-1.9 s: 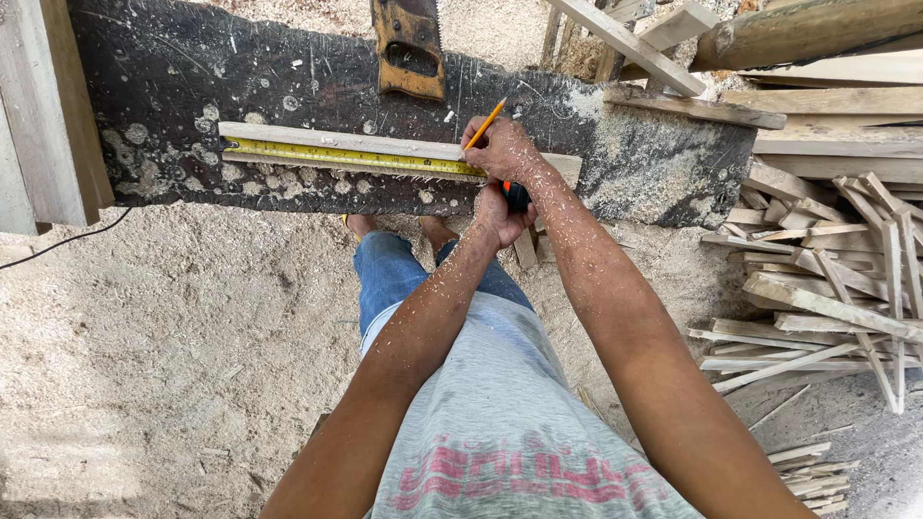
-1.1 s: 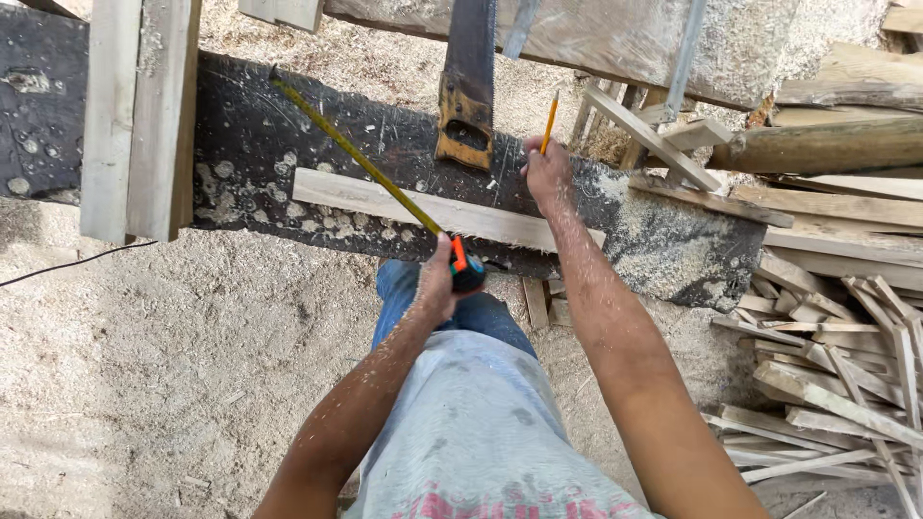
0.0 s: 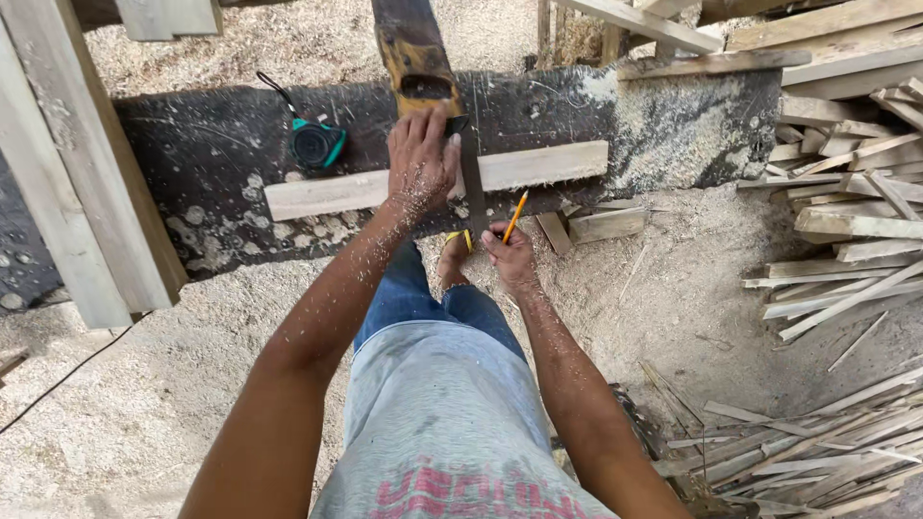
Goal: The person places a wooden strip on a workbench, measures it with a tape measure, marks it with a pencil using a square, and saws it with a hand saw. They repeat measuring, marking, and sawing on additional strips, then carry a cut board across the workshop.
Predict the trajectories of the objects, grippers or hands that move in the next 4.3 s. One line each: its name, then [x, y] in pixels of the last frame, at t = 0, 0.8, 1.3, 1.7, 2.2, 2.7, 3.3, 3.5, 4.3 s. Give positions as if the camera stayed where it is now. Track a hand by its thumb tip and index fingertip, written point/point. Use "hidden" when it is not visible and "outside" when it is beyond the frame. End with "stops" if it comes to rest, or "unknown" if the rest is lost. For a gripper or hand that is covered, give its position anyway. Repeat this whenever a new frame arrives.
orange pencil: [515, 218] [523, 196] [511, 217] [497, 218] [554, 34] outside outside outside hidden
metal try square: [472, 176] [481, 189] [483, 192] [479, 181] outside outside outside stops
hand saw with wooden handle: [408, 29] [408, 29] [408, 29] [408, 29] [408, 29] [408, 29] outside outside [823, 270]
pale wooden strip: [437, 179] [437, 179] [437, 179] [437, 179] [437, 179] [437, 179] [448, 191] [446, 182] [628, 202]
left hand: [450, 142]/[436, 98] [475, 159]/[464, 127] [478, 160]/[466, 129] [473, 158]/[465, 126] [492, 175]/[475, 137] [490, 181]/[479, 152] [472, 206]/[467, 170] [475, 204]/[468, 157] [619, 211]/[628, 172]
right hand: [482, 231]/[485, 227] [509, 182]/[510, 161] [498, 201]/[495, 176] [487, 222]/[490, 211] [530, 51]/[537, 56] outside [412, 107]/[424, 91] [451, 114]/[461, 102] [726, 353]/[733, 347]

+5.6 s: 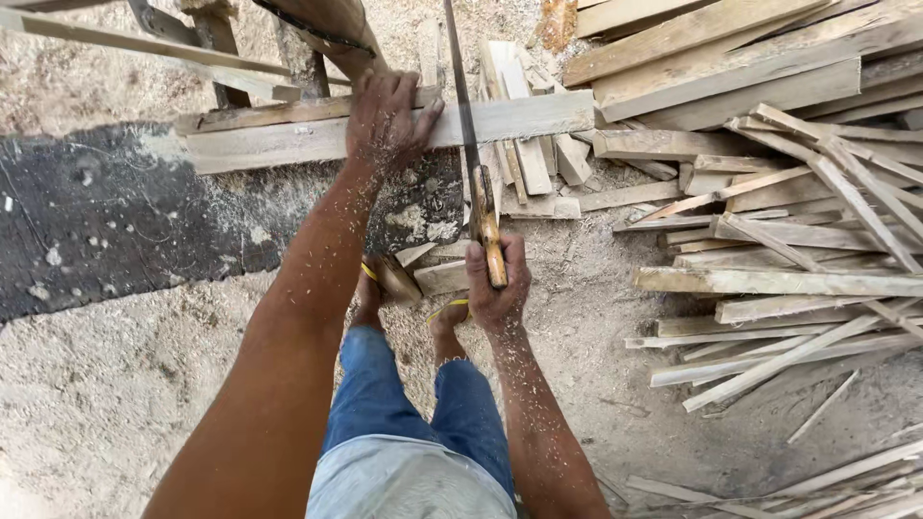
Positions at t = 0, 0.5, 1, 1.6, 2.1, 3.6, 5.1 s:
hand saw with wooden handle: [469, 137] [458, 120] [465, 176] [465, 173] [460, 156] [460, 156] [470, 223]
left hand: [440, 104]/[415, 77] [443, 109]/[418, 88] [446, 112]/[421, 81] [446, 111]/[420, 83] [444, 113]/[423, 83] [443, 116]/[419, 88] [438, 118]/[418, 99]
right hand: [476, 245]/[486, 248] [476, 234]/[489, 199] [487, 289]/[501, 252] [490, 294]/[495, 259] [486, 275]/[495, 242] [482, 274]/[488, 245] [489, 342]/[499, 306]

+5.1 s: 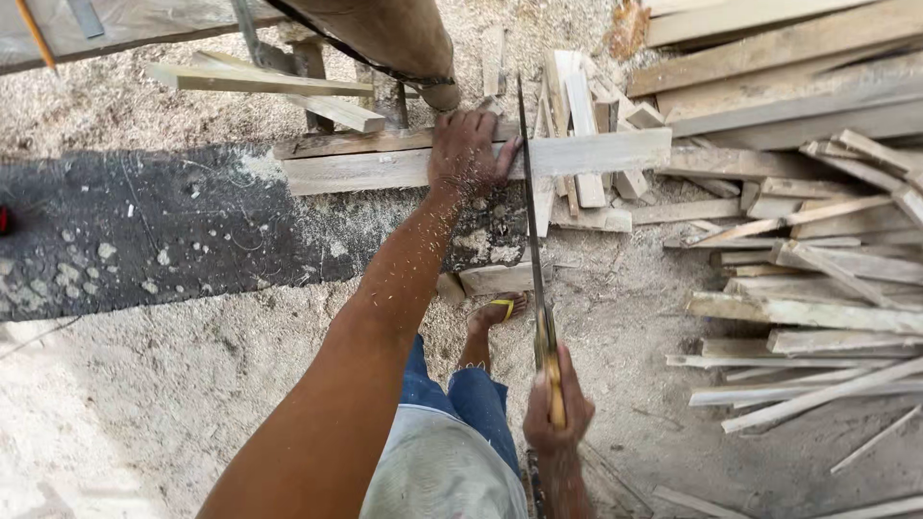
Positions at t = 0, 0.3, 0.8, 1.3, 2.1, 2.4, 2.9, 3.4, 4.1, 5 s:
hand saw with wooden handle: [534, 245] [526, 137] [527, 120] [527, 112] [539, 253] [528, 136] [527, 124] [525, 118] [537, 253] [527, 168]
right hand: [550, 370]/[562, 336] [528, 248]/[550, 220] [528, 222]/[546, 186] [528, 200]/[547, 164] [552, 383]/[576, 349] [528, 245]/[542, 211] [529, 230]/[546, 192] [527, 204]/[546, 171] [551, 392]/[574, 356] [529, 275]/[540, 240]

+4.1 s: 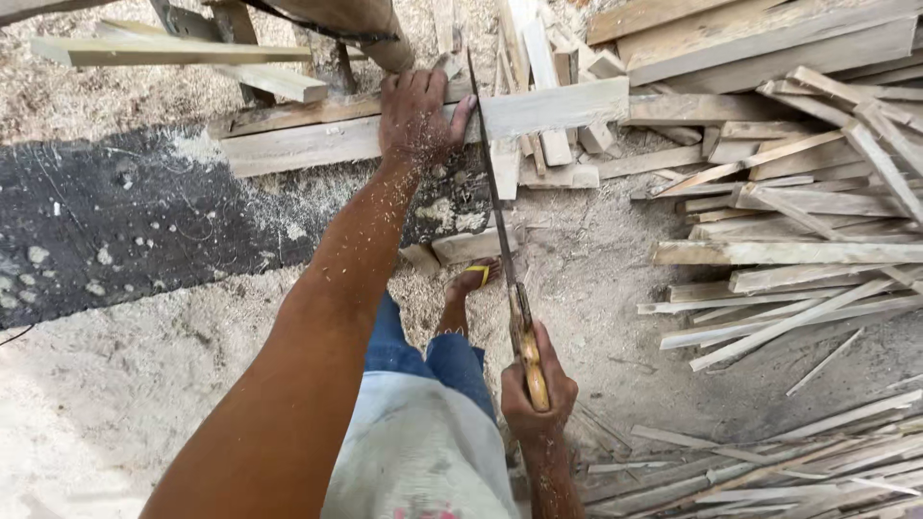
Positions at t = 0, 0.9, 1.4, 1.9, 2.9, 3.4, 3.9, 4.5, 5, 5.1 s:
hand saw with wooden handle: [498, 213] [483, 126] [483, 125] [480, 120] [515, 246] [502, 266] [272, 277] [71, 22] stops
pale wooden strip: [411, 131] [409, 132] [407, 133] [409, 132] [345, 141] [356, 168] [216, 263] outside outside outside
left hand: [466, 101]/[440, 80] [460, 102]/[441, 68] [462, 100]/[441, 68] [464, 95]/[439, 61] [440, 157]/[400, 86] [383, 170]/[335, 130] [276, 261]/[237, 255] [54, 302]/[22, 306] outside outside
right hand: [522, 350]/[542, 313] [492, 237]/[500, 200] [494, 246]/[511, 208] [493, 236]/[511, 200] [521, 348]/[546, 318] [528, 364]/[547, 332] [399, 370]/[385, 347] [213, 211]/[156, 145] outside outside

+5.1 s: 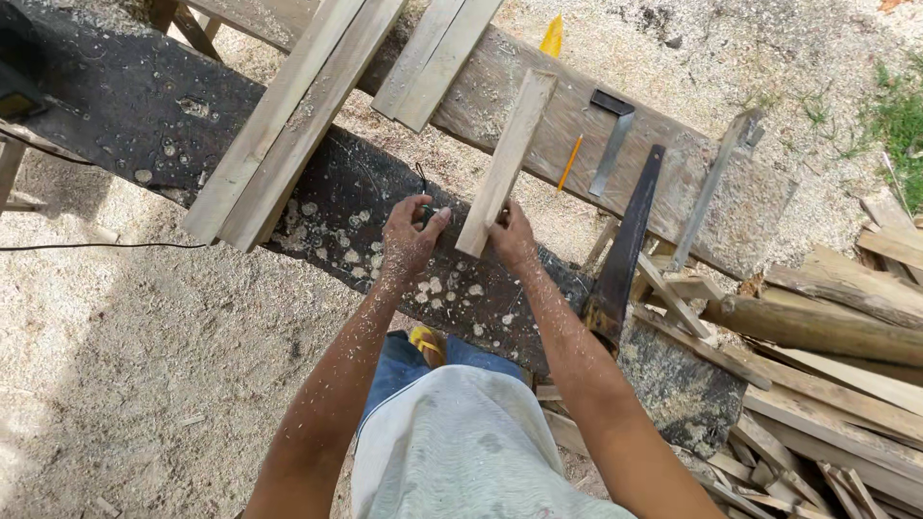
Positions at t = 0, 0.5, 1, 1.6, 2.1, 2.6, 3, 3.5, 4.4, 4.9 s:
teal and black tape measure: [424, 216] [424, 216] [424, 216] [424, 216] [424, 216] [424, 216] [424, 216] [436, 232] [386, 303] [378, 318]
orange pencil: [570, 163] [570, 163] [570, 163] [570, 163] [570, 163] [570, 163] [570, 163] [561, 172] [449, 241] [426, 240]
pale wooden strip: [506, 163] [480, 76] [446, 134] stops
pale wooden strip: [312, 118] [312, 118] [335, 111] [421, 153] [521, 229] [451, 281] [449, 279] [437, 275] stops
left hand: [445, 215]/[427, 204] [397, 193]/[382, 179] [333, 160]/[319, 121] [405, 230]/[406, 202] [550, 290]/[547, 274] [442, 274]/[445, 288] [434, 268]/[414, 258] [446, 245]/[435, 222] [416, 299]/[398, 292] [401, 304]/[400, 304]
right hand: [484, 222]/[497, 198] [465, 132]/[473, 105] [477, 157]/[507, 139] [379, 271]/[438, 210] [544, 322]/[564, 273] [488, 320]/[492, 284] [512, 257]/[536, 241] [558, 195]/[565, 185] [448, 272]/[451, 275] [425, 266]/[430, 270]

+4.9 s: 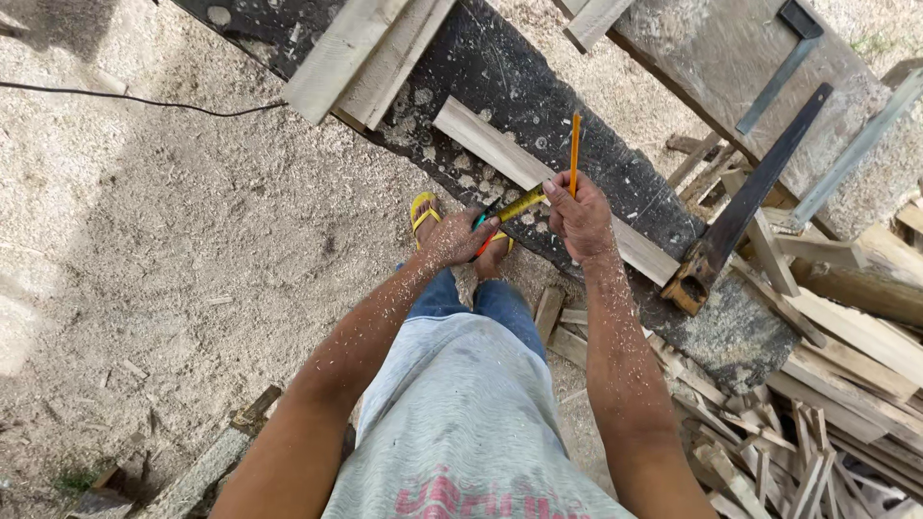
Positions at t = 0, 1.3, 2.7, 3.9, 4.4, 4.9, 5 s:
teal and black tape measure: [482, 232] [615, 243] [628, 266] hidden hidden hidden hidden
orange pencil: [574, 154] [678, 203] [638, 204] [769, 119] [614, 231] [580, 265] [581, 267]
metal try square: [779, 79] [779, 79] hidden [750, 114] [615, 203] [576, 239] [574, 240]
left hand: [494, 218]/[482, 216] [577, 211]/[613, 231] [603, 229]/[631, 247] unknown
right hand: [551, 182]/[550, 188] [641, 195]/[639, 195] [598, 210]/[601, 210] [725, 114]/[742, 130] [576, 235]/[587, 242] [547, 256]/[552, 267] [561, 257]/[559, 266]

